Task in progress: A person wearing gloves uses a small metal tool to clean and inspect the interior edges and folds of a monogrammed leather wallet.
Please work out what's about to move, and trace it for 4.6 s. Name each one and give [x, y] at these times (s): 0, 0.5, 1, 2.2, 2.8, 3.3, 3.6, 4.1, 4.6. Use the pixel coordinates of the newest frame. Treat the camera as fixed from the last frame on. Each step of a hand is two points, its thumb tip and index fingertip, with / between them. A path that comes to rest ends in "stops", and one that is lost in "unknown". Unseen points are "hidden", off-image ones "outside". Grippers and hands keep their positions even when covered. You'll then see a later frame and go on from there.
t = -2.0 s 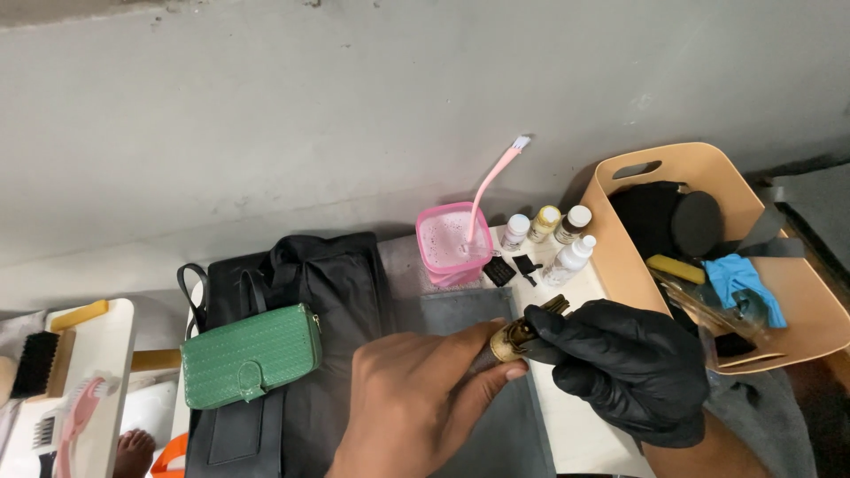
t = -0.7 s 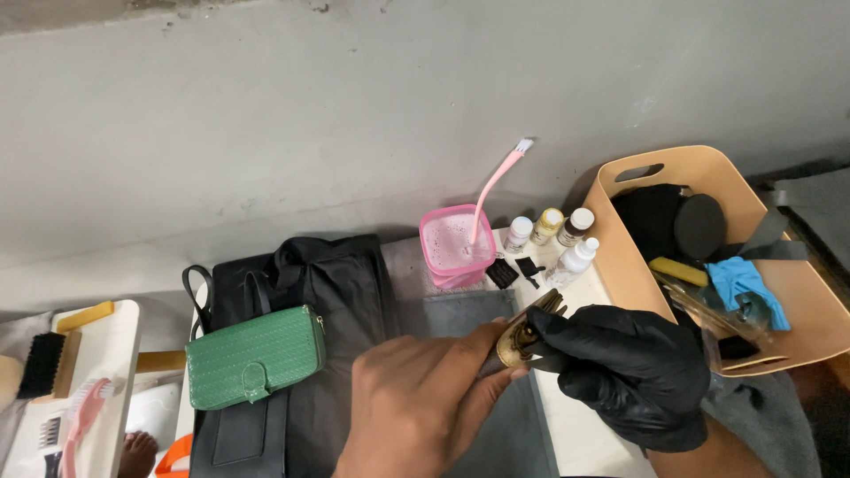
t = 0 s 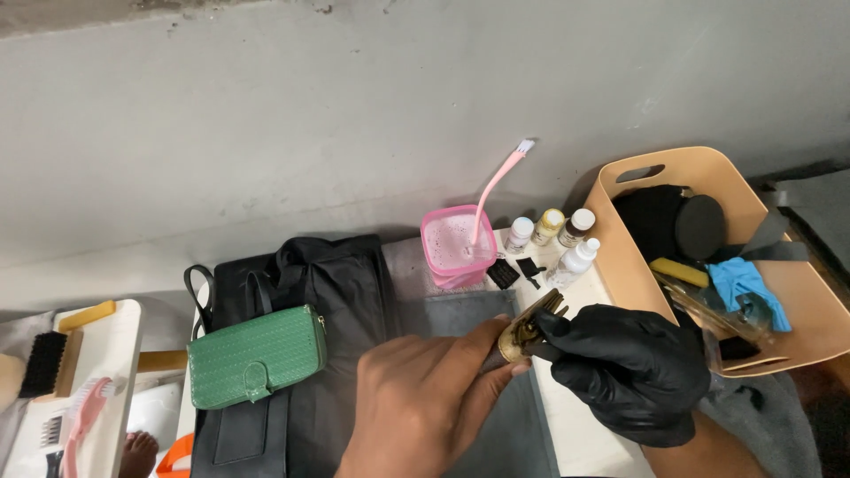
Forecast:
brown monogrammed leather wallet: [517, 337] [512, 333] [487, 344] [449, 346] [440, 334] [359, 344] [359, 338] [362, 332] [408, 332]
small metal thread snips: [539, 349] [568, 329] [602, 325] [588, 345] [549, 325] hidden hidden hidden [538, 361]
left hand: [522, 364]/[501, 322] [512, 362]/[492, 319] [450, 324]/[455, 297] [460, 348]/[408, 212] [447, 315]/[368, 214] [267, 289]/[370, 201] [270, 273]/[364, 205] [272, 273]/[353, 217] [316, 271]/[388, 254]
right hand: [553, 365]/[557, 325] [603, 328]/[583, 323] [562, 343]/[548, 292] [541, 387]/[568, 364] [541, 361]/[538, 354] [540, 368]/[527, 351] [544, 362]/[533, 351] [524, 372]/[519, 344] [490, 399]/[538, 380]

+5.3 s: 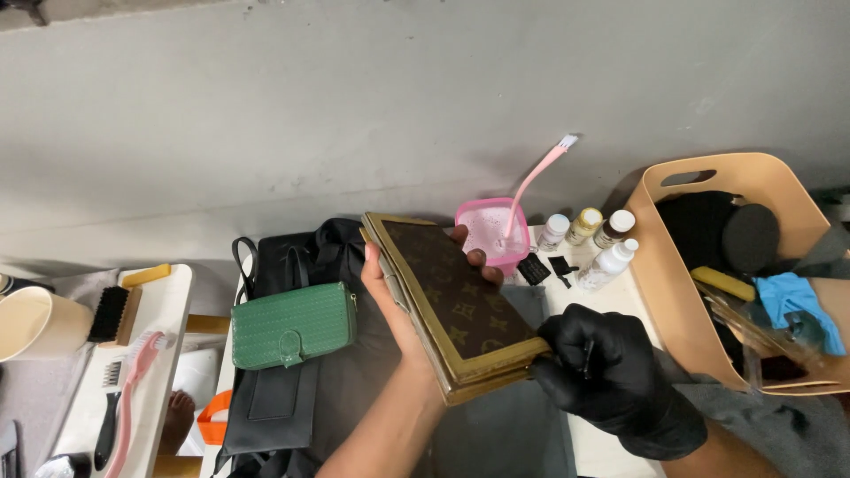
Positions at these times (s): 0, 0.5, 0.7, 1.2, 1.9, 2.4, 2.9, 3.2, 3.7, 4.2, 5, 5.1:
brown monogrammed leather wallet: [454, 307] [454, 291] [452, 296] [468, 292] [486, 286] [489, 297] [507, 288] [514, 294] [492, 300] [500, 287] [465, 256] [458, 257]
small metal thread snips: [588, 357] [596, 343] [605, 338] [638, 344] [624, 335] [624, 332] [642, 316] [654, 306] [673, 289] [652, 298] [673, 252] [680, 248]
left hand: [371, 242]/[452, 234] [402, 239]/[426, 228] [408, 245]/[414, 231] [428, 262]/[405, 223] [523, 284]/[436, 200] [492, 268]/[433, 193] [516, 273]/[496, 247] [528, 283]/[503, 255] [482, 263]/[471, 235] [546, 309]/[438, 186] [363, 249]/[415, 195] [363, 250]/[414, 197]
right hand: [534, 361]/[583, 368] [522, 389]/[564, 346] [535, 375]/[600, 349] [565, 342]/[620, 345] [542, 327]/[609, 339] [555, 319]/[624, 333] [513, 333]/[577, 329] [528, 322]/[562, 322] [589, 298]/[629, 314] [572, 299]/[595, 320] [598, 256]/[631, 285] [610, 253]/[627, 283]

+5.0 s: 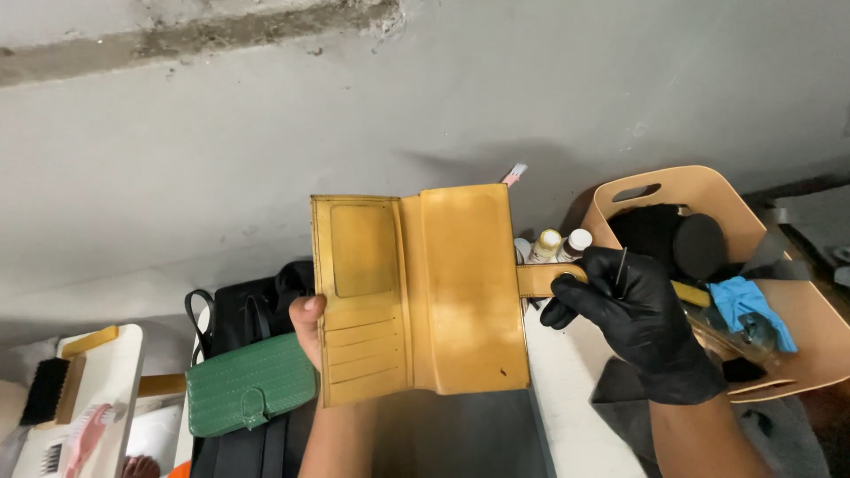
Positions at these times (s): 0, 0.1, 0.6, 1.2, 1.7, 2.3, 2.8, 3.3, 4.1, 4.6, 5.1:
brown monogrammed leather wallet: [422, 292] [416, 294] [431, 347] [423, 375] [429, 363] [470, 387] [463, 375] [471, 375] [476, 395] [477, 394] [477, 385]
small metal thread snips: [620, 272] [627, 268] [537, 330] [459, 383] [456, 385] [476, 359] [467, 389] [477, 395] [494, 404] [504, 405] [558, 303]
left hand: [317, 295]/[368, 233] [317, 295]/[367, 235] [358, 324]/[401, 302] [386, 351]/[409, 326] [392, 372]/[422, 318] [426, 368]/[442, 333] [418, 352]/[434, 323] [417, 353]/[435, 323] [438, 397]/[451, 362] [440, 391]/[452, 358] [415, 353]/[429, 337]
right hand: [552, 281]/[586, 307] [563, 277]/[583, 305] [546, 341]/[533, 328] [461, 386]/[448, 370] [450, 403]/[440, 365] [473, 373]/[470, 347] [462, 400]/[462, 375] [501, 342]/[509, 331] [477, 381]/[461, 364] [488, 369]/[477, 368] [533, 306]/[527, 310]

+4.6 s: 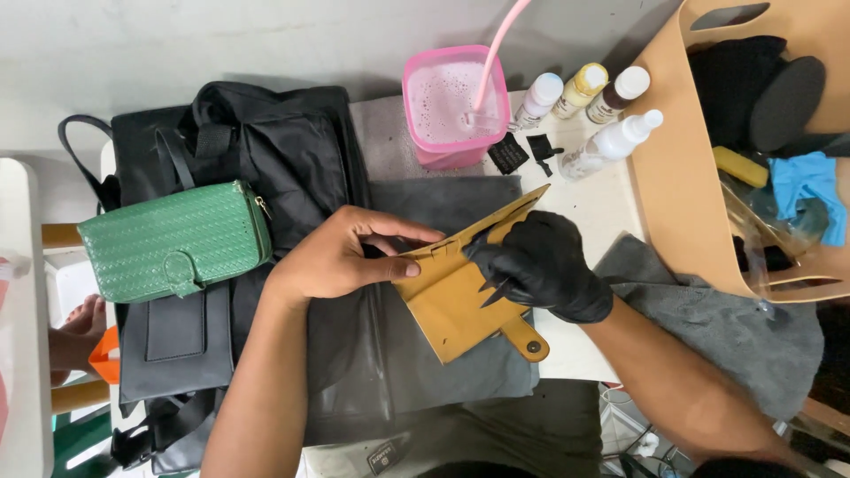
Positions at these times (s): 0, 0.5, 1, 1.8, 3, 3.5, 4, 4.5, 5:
brown monogrammed leather wallet: [467, 276] [468, 266] [468, 241] [460, 245] [465, 259] [467, 254] [468, 252] [472, 256] [481, 272]
small metal thread snips: [497, 289] [585, 172] [591, 185] [571, 204] [456, 363] [546, 259] [559, 255] hidden hidden
left hand: [423, 272]/[442, 235] [394, 223]/[414, 205] [475, 312]/[482, 279] [440, 335]/[496, 257] [434, 256]/[467, 237] [447, 367]/[490, 292] [460, 338]/[491, 278] [451, 352]/[481, 293] [459, 366]/[482, 311]
right hand: [483, 248]/[470, 246] [551, 174]/[542, 179] [558, 174]/[549, 166] [544, 195]/[536, 190] [450, 358]/[432, 319] [514, 264]/[509, 257] [522, 237]/[523, 244] [523, 207]/[537, 222] [482, 220]/[512, 214]

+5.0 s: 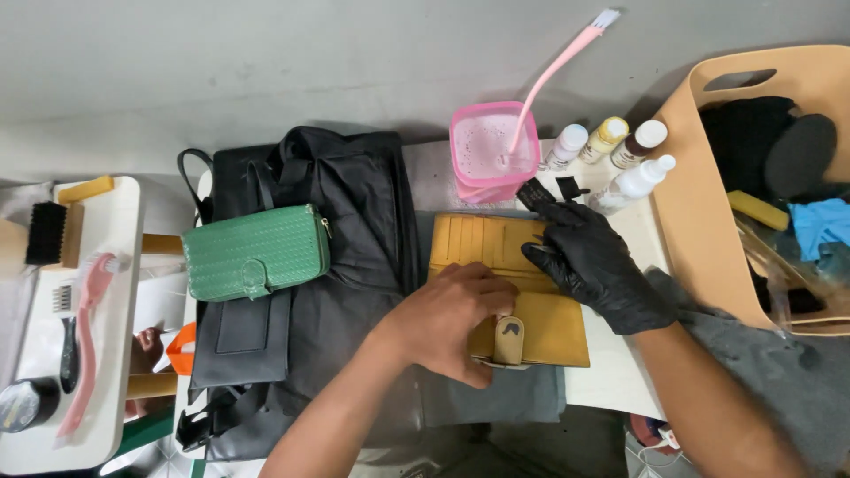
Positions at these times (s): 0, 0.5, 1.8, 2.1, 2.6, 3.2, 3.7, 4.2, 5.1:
brown monogrammed leather wallet: [509, 289] [513, 283] [501, 279] [502, 281] [502, 289] [505, 292] [501, 254] stops
small metal thread snips: hidden hidden hidden [531, 267] [531, 265] [584, 289] [567, 317] hidden hidden
left hand: [487, 372]/[509, 324] [476, 267]/[488, 239] [464, 276]/[474, 212] [464, 271]/[472, 208] [459, 255]/[467, 215] [470, 282]/[465, 251] [479, 273]/[471, 242] [481, 283]/[478, 254] [482, 277]/[477, 223]
right hand: [511, 245]/[538, 241] [538, 229]/[540, 228] [536, 236]/[535, 229] [518, 262]/[541, 268] [516, 269]/[548, 278] [530, 290]/[575, 282] [535, 280]/[552, 279] [520, 278]/[539, 275] [524, 282]/[536, 273]

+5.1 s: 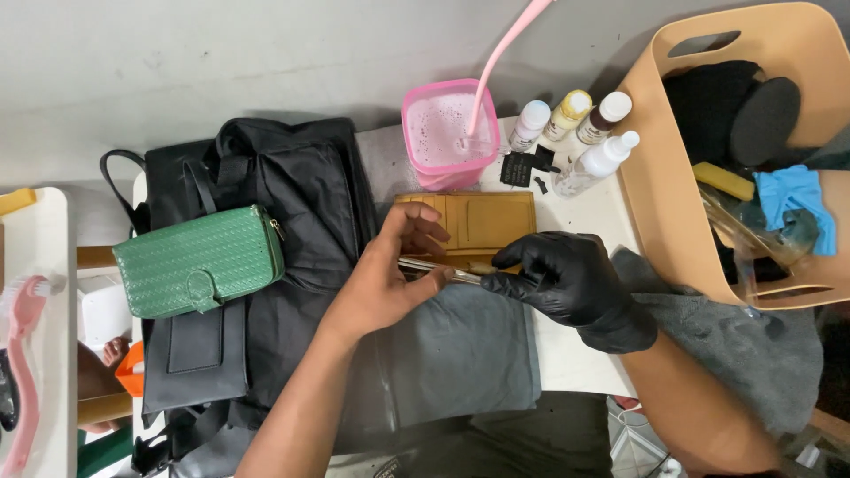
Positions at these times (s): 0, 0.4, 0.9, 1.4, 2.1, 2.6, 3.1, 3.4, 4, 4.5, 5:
small metal thread snips: hidden hidden hidden hidden [569, 284] [481, 257] [486, 252] [494, 263] [497, 265] [493, 270] [489, 274]
left hand: [446, 272]/[437, 216] [435, 262]/[416, 227] [433, 243]/[429, 228] [420, 262]/[418, 266] [433, 271]/[429, 223] [431, 280]/[436, 225] [427, 272]/[441, 240] [434, 280]/[444, 241] [443, 291]/[448, 247] [445, 295]/[450, 240] [445, 277]/[463, 266]
right hand: [490, 275]/[502, 266] [505, 254]/[536, 269] [514, 240]/[559, 263] [506, 253]/[553, 270] [549, 305]/[554, 241] [483, 269]/[487, 239] [490, 263]/[490, 230] [500, 271]/[498, 244] [502, 275]/[505, 250] [498, 278]/[500, 261] [490, 279]/[492, 262]

